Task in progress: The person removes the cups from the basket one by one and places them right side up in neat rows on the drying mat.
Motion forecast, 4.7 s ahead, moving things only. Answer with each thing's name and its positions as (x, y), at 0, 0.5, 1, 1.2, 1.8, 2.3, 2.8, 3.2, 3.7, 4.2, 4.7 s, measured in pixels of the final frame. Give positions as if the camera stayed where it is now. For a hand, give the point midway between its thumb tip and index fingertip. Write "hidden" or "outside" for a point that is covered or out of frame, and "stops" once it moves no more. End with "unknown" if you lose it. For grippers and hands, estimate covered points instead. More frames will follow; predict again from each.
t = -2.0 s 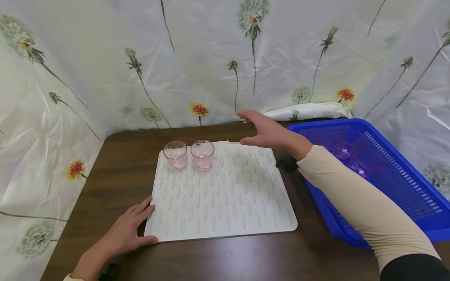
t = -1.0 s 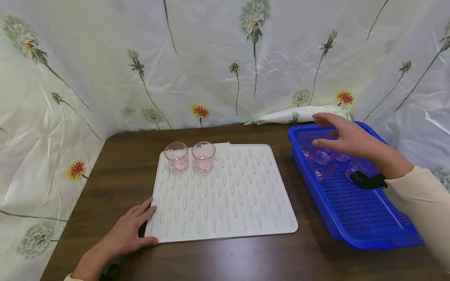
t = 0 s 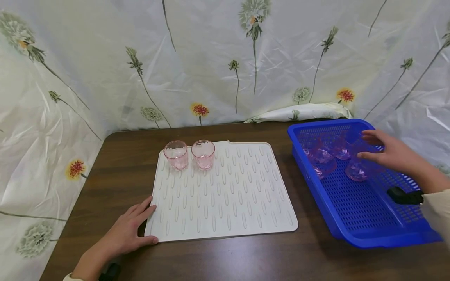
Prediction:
pink clear cup: (361, 164) (361, 164) (361, 162) (359, 162) (358, 165) (355, 166) (355, 166) (358, 164) (362, 156) (364, 146) (363, 138)
right hand: (361, 143) (370, 152) (367, 154) (364, 155) (363, 161) (360, 162) (360, 163) (361, 158) (368, 151) (369, 140) (368, 131)

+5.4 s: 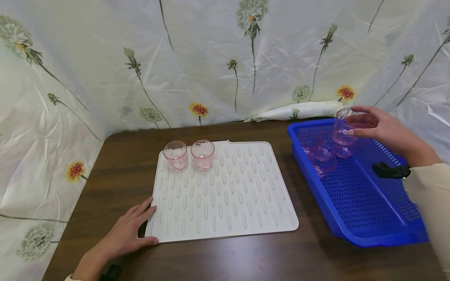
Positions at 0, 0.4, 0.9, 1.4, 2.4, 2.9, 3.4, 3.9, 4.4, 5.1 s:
pink clear cup: (347, 126) (330, 121) (303, 122) (280, 124) (245, 134) (231, 141) (230, 144) (228, 146) (228, 149) (227, 151)
right hand: (353, 121) (334, 116) (308, 116) (285, 121) (250, 131) (238, 137) (237, 140) (235, 142) (234, 146) (234, 148)

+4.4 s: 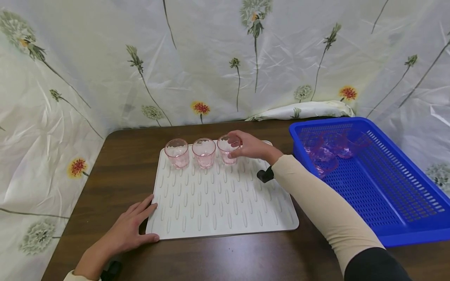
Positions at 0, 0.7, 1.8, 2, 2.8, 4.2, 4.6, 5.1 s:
right hand: (236, 145) (236, 147) (242, 140) (247, 136) (271, 127) (349, 128) (352, 133) (355, 137)

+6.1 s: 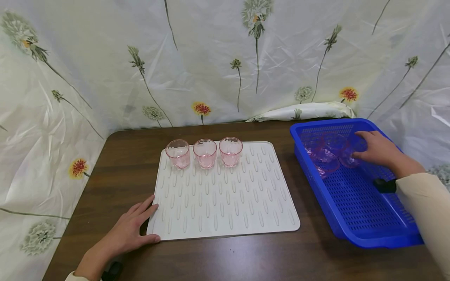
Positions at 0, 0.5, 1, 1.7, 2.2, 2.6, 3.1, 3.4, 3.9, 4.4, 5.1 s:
pink clear cup: (353, 151) (353, 154) (352, 156) (354, 156) (364, 144) (368, 138) (362, 129) (351, 123) (328, 120) (300, 120) (275, 128)
right hand: (358, 145) (361, 148) (359, 153) (360, 152) (372, 140) (376, 133) (369, 124) (359, 118) (335, 116) (306, 117) (281, 125)

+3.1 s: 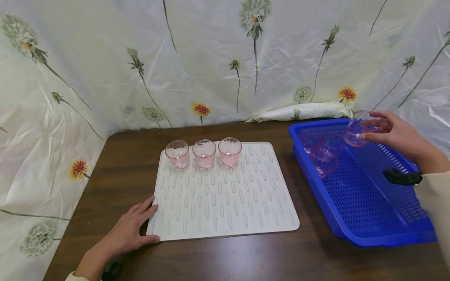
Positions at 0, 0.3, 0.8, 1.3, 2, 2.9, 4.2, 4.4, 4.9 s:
pink clear cup: (360, 129) (349, 123) (327, 120) (298, 120) (274, 128) (261, 138) (257, 147) stops
right hand: (367, 124) (358, 118) (334, 116) (304, 117) (280, 125) (268, 135) (264, 145) stops

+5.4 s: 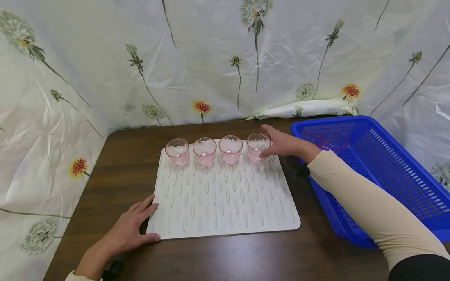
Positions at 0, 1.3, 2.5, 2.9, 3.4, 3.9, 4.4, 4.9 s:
pink clear cup: (326, 166) (326, 166) (326, 166) (326, 166) (328, 165) (329, 166) (330, 166) (342, 151)
right hand: (268, 139) (328, 139) (333, 155) (331, 157) (328, 164) (326, 165) (329, 164) (348, 145)

